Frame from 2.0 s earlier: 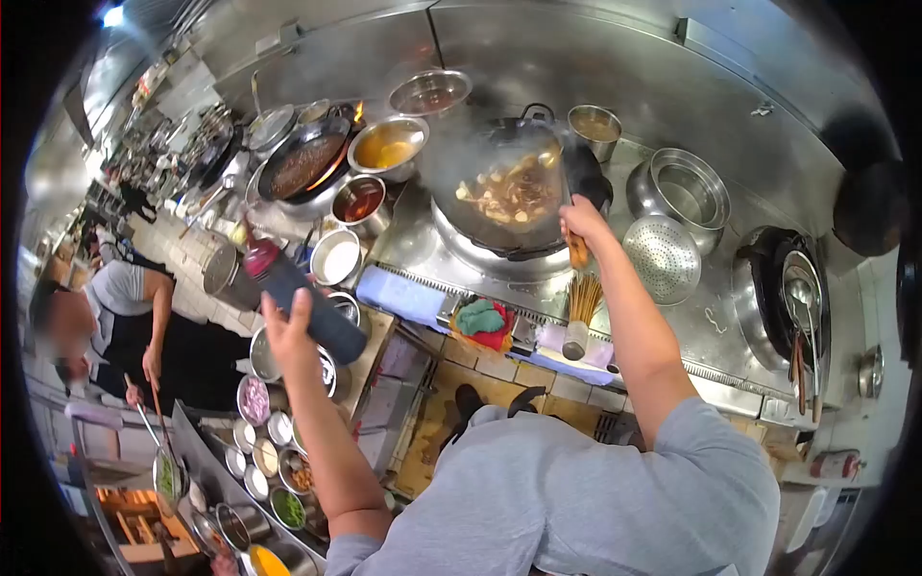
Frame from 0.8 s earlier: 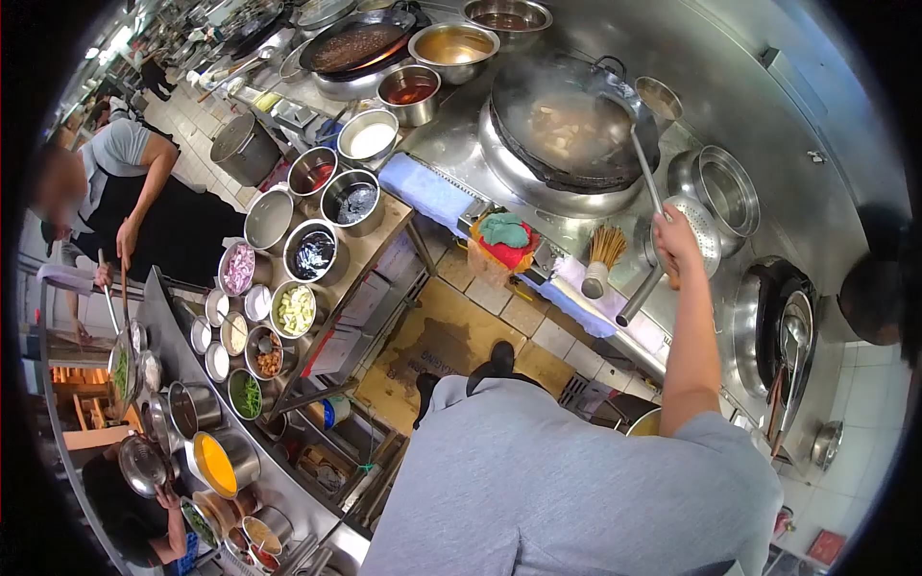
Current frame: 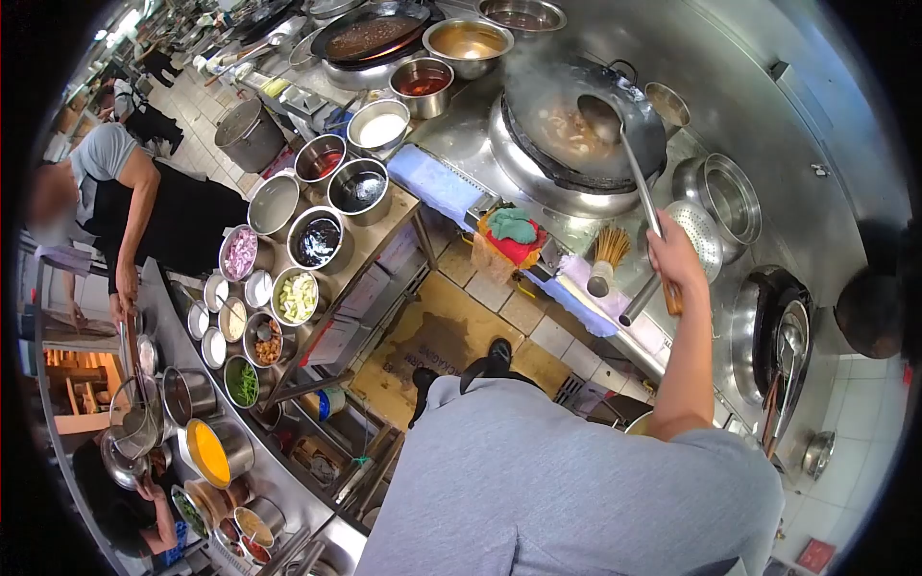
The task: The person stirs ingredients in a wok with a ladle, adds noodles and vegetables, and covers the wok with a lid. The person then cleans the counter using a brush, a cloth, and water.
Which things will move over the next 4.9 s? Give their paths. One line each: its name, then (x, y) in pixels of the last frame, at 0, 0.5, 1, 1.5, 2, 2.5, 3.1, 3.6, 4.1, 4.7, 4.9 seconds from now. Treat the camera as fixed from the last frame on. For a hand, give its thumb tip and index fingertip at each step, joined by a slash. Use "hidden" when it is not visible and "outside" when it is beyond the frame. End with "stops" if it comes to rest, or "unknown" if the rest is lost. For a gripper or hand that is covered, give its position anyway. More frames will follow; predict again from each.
steel ladle with wooden handle: (637, 176) (642, 166) (570, 206) (293, 370) (260, 466) (254, 445) (240, 422) (243, 420) (242, 415) (238, 424) (243, 429)
small metal seasoning spoon: hidden hidden hidden (230, 314) (230, 314) (216, 323) (226, 300) (230, 312) (213, 316) (206, 335) (211, 344)
right hand: (650, 230)/(653, 210) (630, 202)/(629, 199) (601, 268)/(584, 259) (312, 409)/(312, 415) (242, 304)/(245, 299) (219, 317)/(220, 319) (224, 285)/(226, 286) (228, 306)/(231, 307) (211, 296)/(211, 301) (205, 329)/(206, 329) (211, 340)/(212, 340)

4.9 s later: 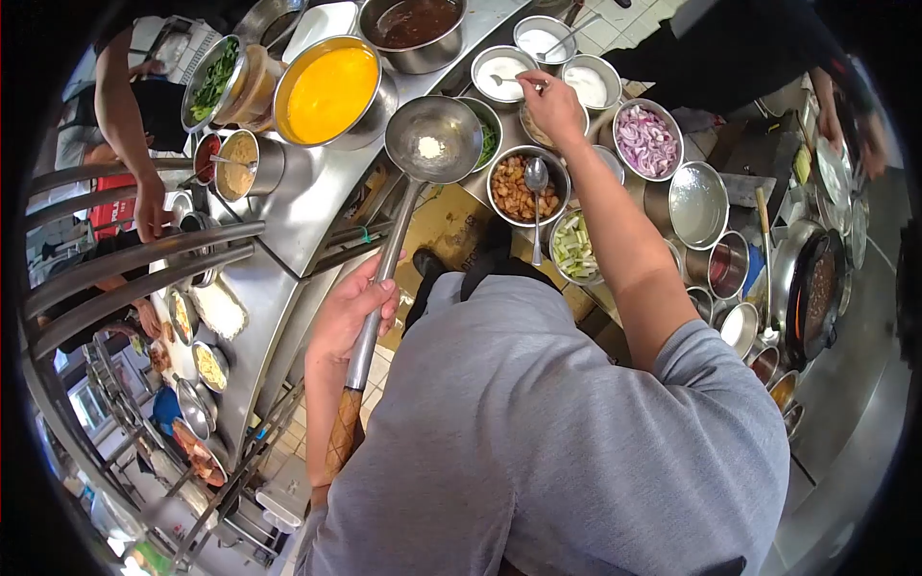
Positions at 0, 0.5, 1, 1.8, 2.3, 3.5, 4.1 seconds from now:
steel ladle with wooden handle: (395, 242) (407, 220) (438, 201) (445, 207) (489, 179) (599, 558) (618, 554)
small metal seasoning spoon: (517, 79) (534, 70) (616, 92) (599, 90) (627, 107) hidden hidden
left hand: (394, 281)/(406, 254) (407, 244)/(420, 222) (419, 244)/(444, 215) (432, 258)/(449, 220) (486, 200)/(501, 179) (552, 462)/(559, 456) (469, 325)/(469, 326)
right hand: (524, 83)/(523, 80) (567, 77)/(562, 73) (630, 93)/(629, 91) (623, 93)/(620, 92) (652, 113)/(648, 112) (529, 541)/(538, 526) (595, 528)/(597, 525)

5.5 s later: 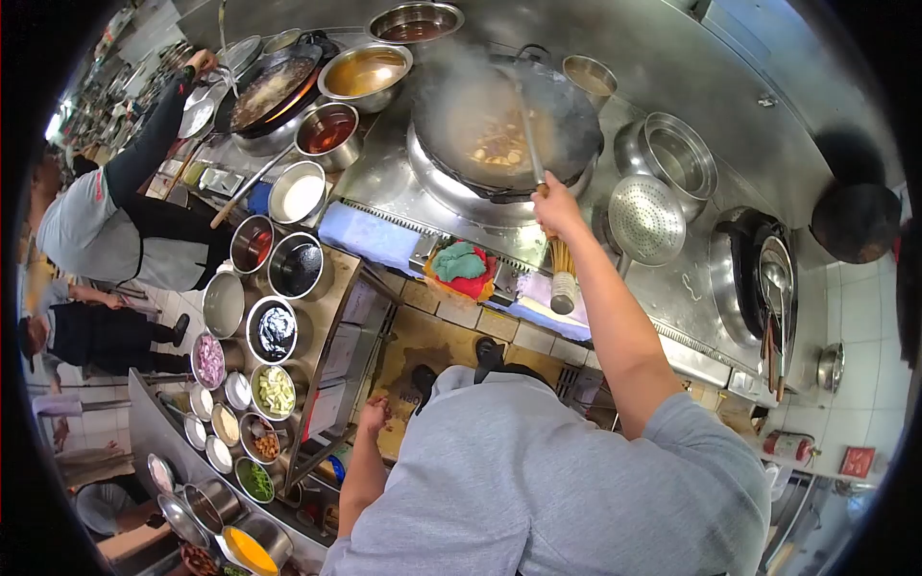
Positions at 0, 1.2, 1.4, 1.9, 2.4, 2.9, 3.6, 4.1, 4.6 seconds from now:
steel ladle with wooden handle: (529, 141) (592, 185) (631, 213) (617, 308) (631, 292) stops
left hand: (386, 398)/(386, 397) (386, 366)/(386, 362) (383, 391)/(385, 390) (379, 376)/(379, 377) (422, 455)/(427, 458) (480, 546)/(482, 541) outside outside outside
right hand: (538, 196)/(543, 182) (600, 264)/(596, 246) (617, 307)/(625, 287) (601, 361)/(622, 341) (470, 250)/(461, 241) (469, 466)/(454, 464) (439, 468)/(423, 465) (450, 451)/(436, 449) (453, 386)/(441, 381)

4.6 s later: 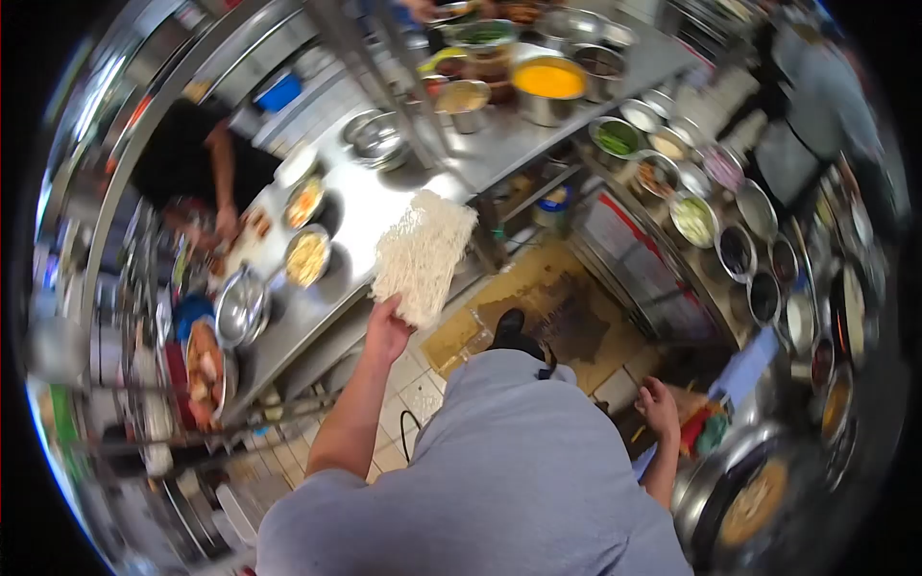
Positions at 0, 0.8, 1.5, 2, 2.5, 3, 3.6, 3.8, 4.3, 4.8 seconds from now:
steel ladle with wooden handle: (616, 558) (616, 558) (616, 558) (611, 561) (710, 565) (754, 522) (745, 524) (747, 522) (737, 533) (745, 539)
block of dried white noodles: (424, 255) (825, 488) (759, 505) (759, 505) (755, 504) (753, 495) stops
left hand: (397, 296)/(400, 279) (831, 456)/(839, 455) (759, 481)/(759, 489) (759, 482)/(758, 491) (756, 483)/(755, 490) (758, 478)/(758, 486) (758, 481)/(757, 488) (755, 481)/(756, 488) (763, 482)/(762, 490) (763, 478)/(761, 485)
right hand: (643, 390)/(646, 379) (657, 549)/(664, 547) (552, 528)/(550, 528) (565, 512)/(561, 514) (661, 542)/(656, 550) (711, 516)/(708, 524) (706, 520)/(704, 527) (707, 522)/(708, 531) (701, 531)/(704, 542) (700, 537)/(703, 542)

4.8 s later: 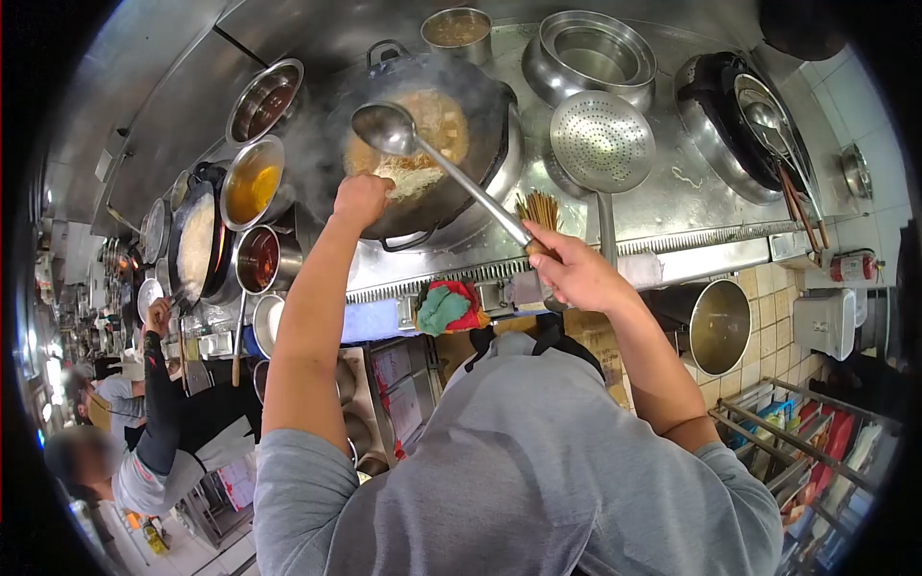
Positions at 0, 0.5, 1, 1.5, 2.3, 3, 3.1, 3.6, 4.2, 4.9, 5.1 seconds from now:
steel ladle with wooden handle: (458, 176) (448, 179) (471, 179) (525, 111) (461, 160) (445, 190) (450, 194) (439, 210) (416, 185) (461, 202) (441, 192)
block of dried white noodles: (408, 173) (409, 171) (410, 180) (419, 154) (395, 164) stops
left hand: (384, 200)/(390, 187) (385, 194)/(390, 179) (371, 196)/(383, 189) (404, 124)/(410, 121) (482, 454)/(484, 459) (426, 394)/(427, 392) (430, 403)/(430, 401) (429, 421)/(429, 420) (439, 416)/(436, 427) (436, 413)/(437, 422) (435, 413)/(427, 414)
right hand: (536, 261)/(526, 225) (514, 254)/(510, 221) (543, 258)/(538, 230) (593, 249)/(591, 209) (533, 222)/(521, 192) (502, 253)/(501, 223) (503, 271)/(502, 235) (491, 280)/(493, 249) (460, 250)/(463, 220) (505, 266)/(507, 237) (489, 268)/(491, 236)

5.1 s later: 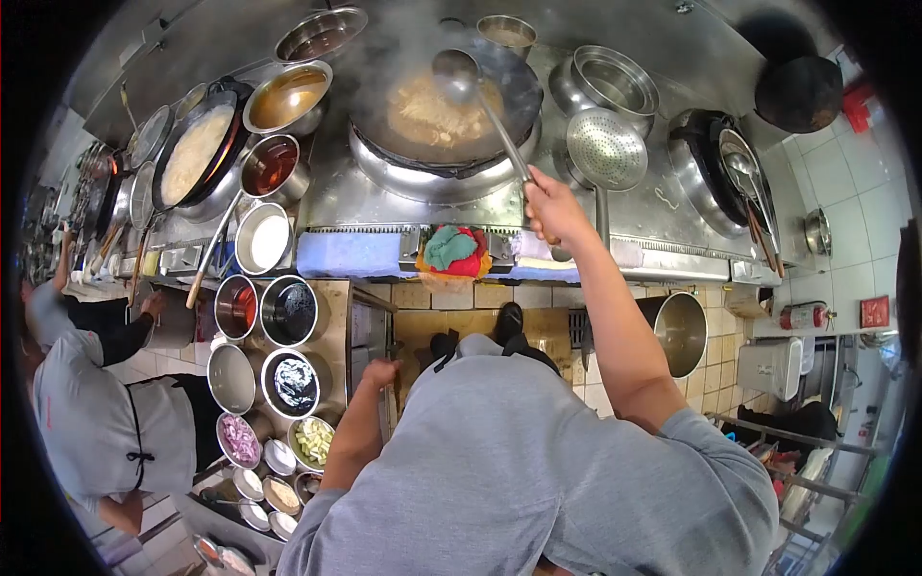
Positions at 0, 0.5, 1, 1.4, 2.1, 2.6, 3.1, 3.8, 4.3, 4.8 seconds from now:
steel ladle with wooden handle: (498, 127) (472, 134) (508, 141) (532, 106) (500, 103) (462, 97) (566, 135) (628, 243) stops
left hand: (404, 370)/(393, 373) (403, 365)/(397, 378) (400, 378)/(393, 384) (399, 356)/(396, 366) (398, 380)/(394, 389) (397, 356)/(391, 367) (401, 393)/(405, 391) (436, 337)/(428, 337) (480, 391)/(477, 387) (603, 398)/(599, 394)
right hand: (529, 190)/(529, 172) (508, 177)/(504, 166) (542, 190)/(541, 173) (546, 152)/(549, 139) (543, 174)/(537, 153) (502, 165)/(505, 138) (597, 230)/(603, 197) (641, 335)/(632, 332) (586, 477)/(578, 474) outside/(604, 575)

